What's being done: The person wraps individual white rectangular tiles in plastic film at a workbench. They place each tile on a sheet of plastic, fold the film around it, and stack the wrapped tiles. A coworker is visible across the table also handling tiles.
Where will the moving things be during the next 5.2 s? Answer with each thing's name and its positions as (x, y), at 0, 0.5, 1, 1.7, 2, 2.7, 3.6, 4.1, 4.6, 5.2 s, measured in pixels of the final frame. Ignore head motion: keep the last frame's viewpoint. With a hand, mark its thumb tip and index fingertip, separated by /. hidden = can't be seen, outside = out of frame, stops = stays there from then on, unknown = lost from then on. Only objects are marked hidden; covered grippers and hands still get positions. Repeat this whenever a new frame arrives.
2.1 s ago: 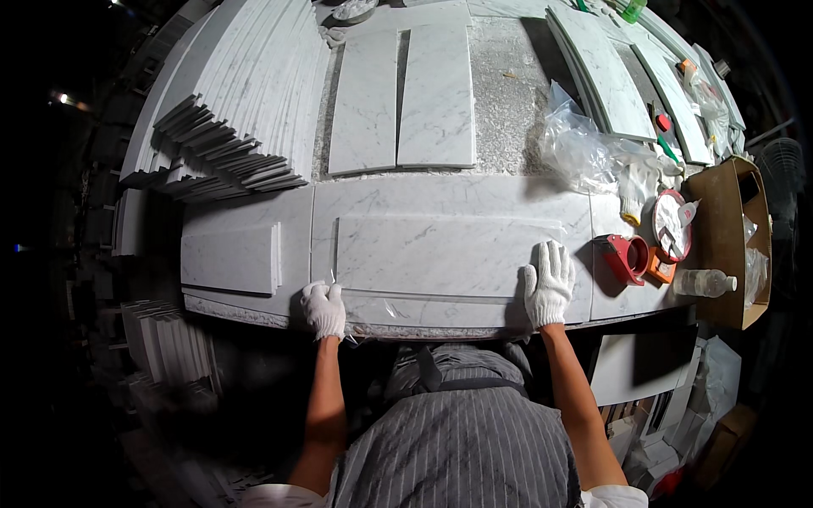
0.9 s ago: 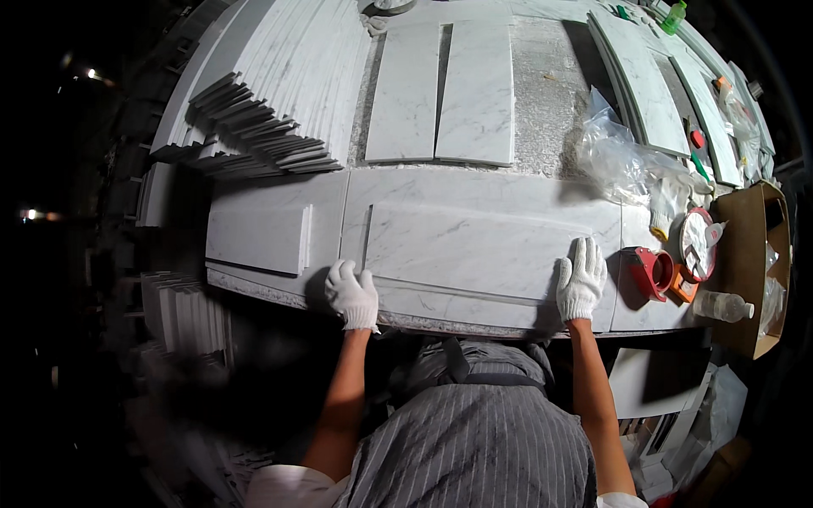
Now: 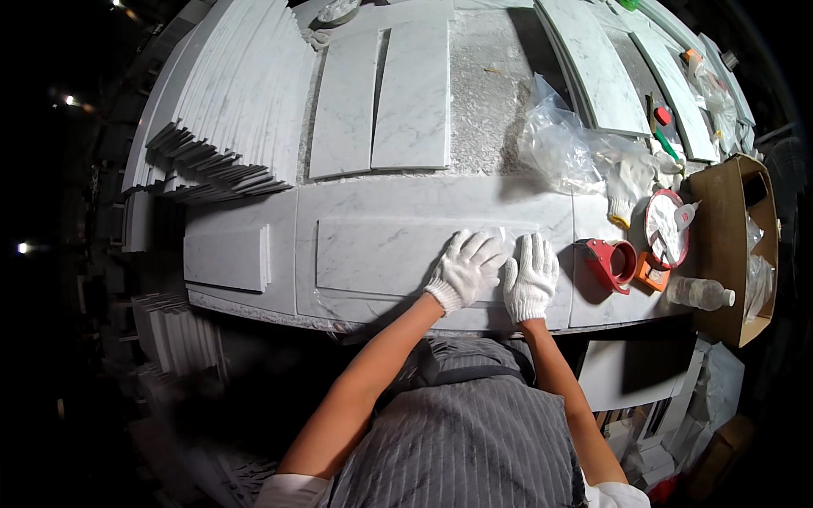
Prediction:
white marble tile: (414, 91) (414, 91) (414, 91) (416, 90) (415, 90) (433, 90) (439, 103) (443, 105) (441, 89) (401, 84)
left hand: (495, 278)/(500, 255) (494, 277)/(501, 252) (340, 228)/(319, 211) (419, 114)/(387, 100) (414, 116)/(383, 103) (416, 115)/(443, 90) (472, 96)/(474, 98) (473, 97)/(475, 99) (462, 80)/(468, 81) (391, 62)/(388, 62)

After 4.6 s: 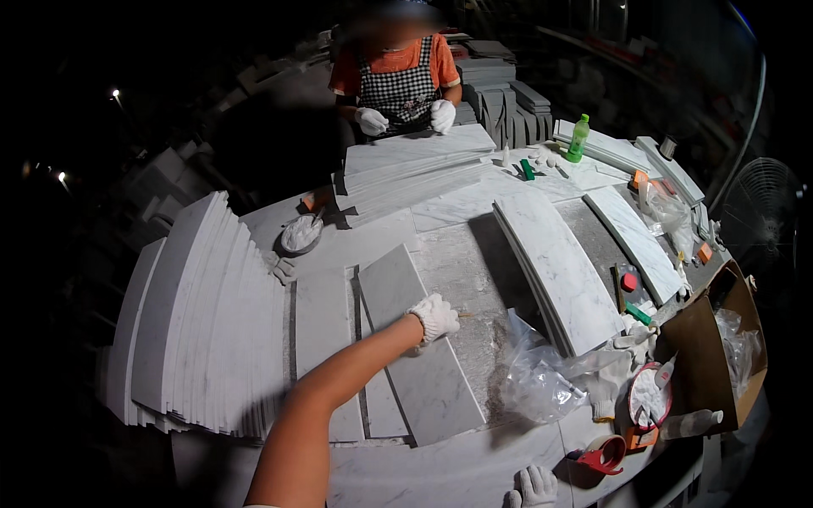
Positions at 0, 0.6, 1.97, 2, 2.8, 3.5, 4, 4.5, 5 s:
white marble tile: (419, 343) (380, 347) outside outside outside (434, 503) (433, 502) (427, 497) (427, 498)
left hand: (439, 330)/(443, 328) (366, 321)/(363, 320) outside outside outside outside (376, 502)/(348, 487) (354, 502)/(323, 489) (351, 495)/(325, 482)
right hand: (511, 488)/(523, 466) (512, 488)/(524, 465) (538, 470)/(534, 453) (541, 468)/(535, 452) (546, 461)/(542, 443) (526, 480)/(541, 449) (525, 481)/(541, 451) (524, 481)/(533, 456) (520, 477)/(539, 452)

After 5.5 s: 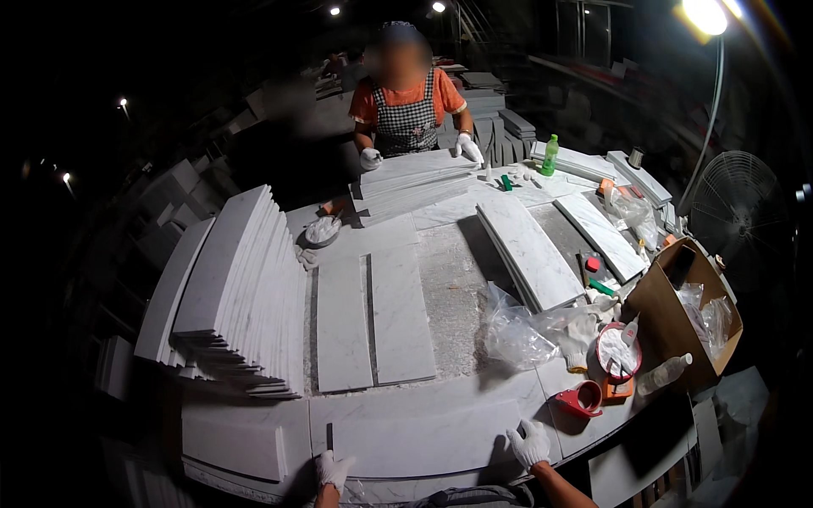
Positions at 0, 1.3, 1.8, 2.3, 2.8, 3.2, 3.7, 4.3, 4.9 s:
white marble tile: (530, 251) (530, 251) (530, 251) (530, 251) (530, 251) (530, 251) (527, 251) (527, 253) (526, 290)
left hand: (353, 461)/(336, 454) (357, 458)/(335, 451) (402, 475)/(388, 456) (411, 482)/(410, 469) (478, 394)/(479, 385) (530, 329)/(529, 327) (528, 293)/(516, 297) (509, 282)/(504, 289) (488, 323)/(477, 329)
right hand: (509, 432)/(521, 425) (507, 439)/(527, 419) (511, 479)/(513, 464) (520, 480)/(516, 473) (557, 330)/(557, 311) (562, 284)/(571, 265) (562, 279)/(569, 269) (544, 288)/(553, 278) (577, 270)/(567, 275)

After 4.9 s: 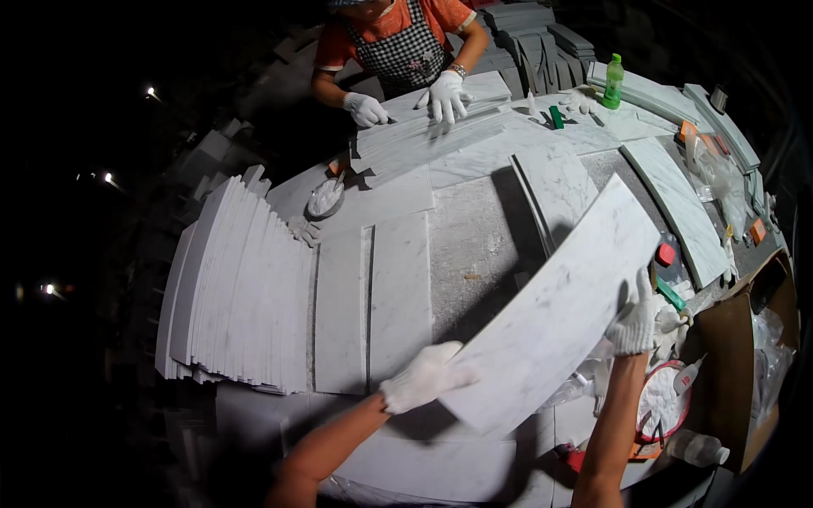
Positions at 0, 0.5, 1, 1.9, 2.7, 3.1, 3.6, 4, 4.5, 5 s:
white marble tile: (559, 311) (426, 485) (405, 489) (408, 466) (417, 459) (415, 459) (410, 463) stops
left hand: (481, 372)/(470, 369) (295, 447)/(319, 455) (335, 467)/(338, 456) (347, 436)/(333, 420) (341, 432)/(339, 429) (341, 431)/(339, 428) (340, 432)/(336, 426) (364, 479)/(334, 462) (354, 471)/(353, 472) (345, 470)/(350, 473)
right hand: (643, 278)/(628, 277) outside/(516, 493) outside/(489, 504) (478, 496)/(464, 502) (520, 464)/(539, 454) (515, 467)/(536, 455) (513, 473)/(532, 458) (496, 502)/(529, 490) (496, 497)/(504, 500) (497, 502)/(491, 502)

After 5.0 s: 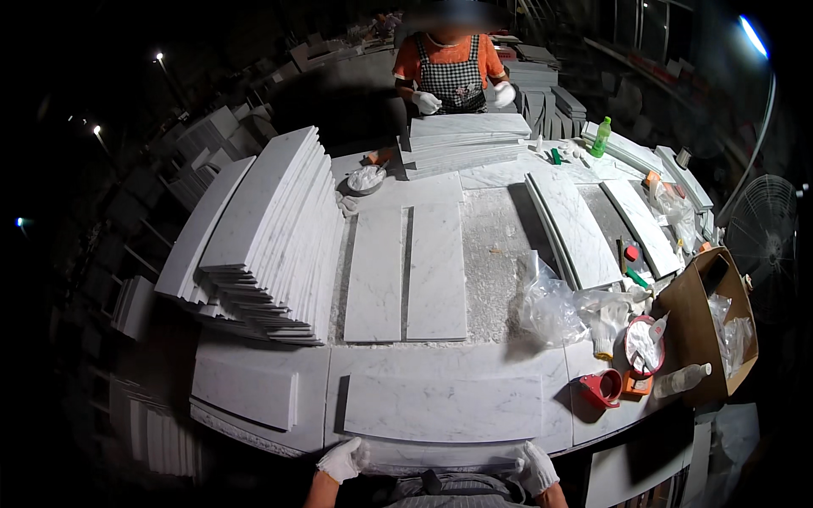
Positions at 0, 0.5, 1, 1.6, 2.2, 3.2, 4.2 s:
clear plastic film sheet: (441, 455) (448, 423) (440, 383) (431, 384) (438, 381) (446, 376) (434, 373)
left hand: (355, 439)/(360, 442) (357, 390)/(356, 401) (452, 426)/(454, 405) (357, 375)/(342, 364) (357, 367)/(354, 366) (382, 376)/(374, 373) (396, 373)/(389, 372)
right hand: (526, 444)/(519, 446) (536, 392)/(526, 397) (560, 348)/(550, 341) (531, 381)/(557, 366) (544, 365)/(542, 367) (542, 366)/(545, 371) (547, 372)/(552, 380)

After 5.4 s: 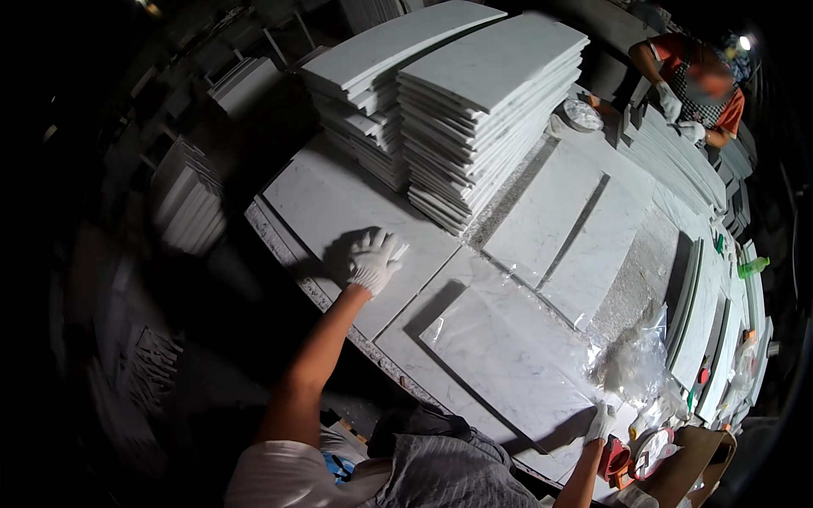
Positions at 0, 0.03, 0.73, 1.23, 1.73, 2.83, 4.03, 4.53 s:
white marble tile: (330, 226) (329, 227) (330, 240) (335, 228) (304, 284) (535, 394) (513, 376) (511, 377)
clear plastic film sheet: (523, 340) (525, 340) (529, 338) (529, 343) (522, 340) (541, 335) (532, 323) (533, 327)
left hand: (399, 263)/(392, 238) (399, 263)/(393, 238) (322, 247)/(316, 243) (312, 226)/(323, 232) (288, 301)/(297, 290) (495, 387)/(515, 393) (461, 313)/(452, 282) (472, 299)/(465, 272)

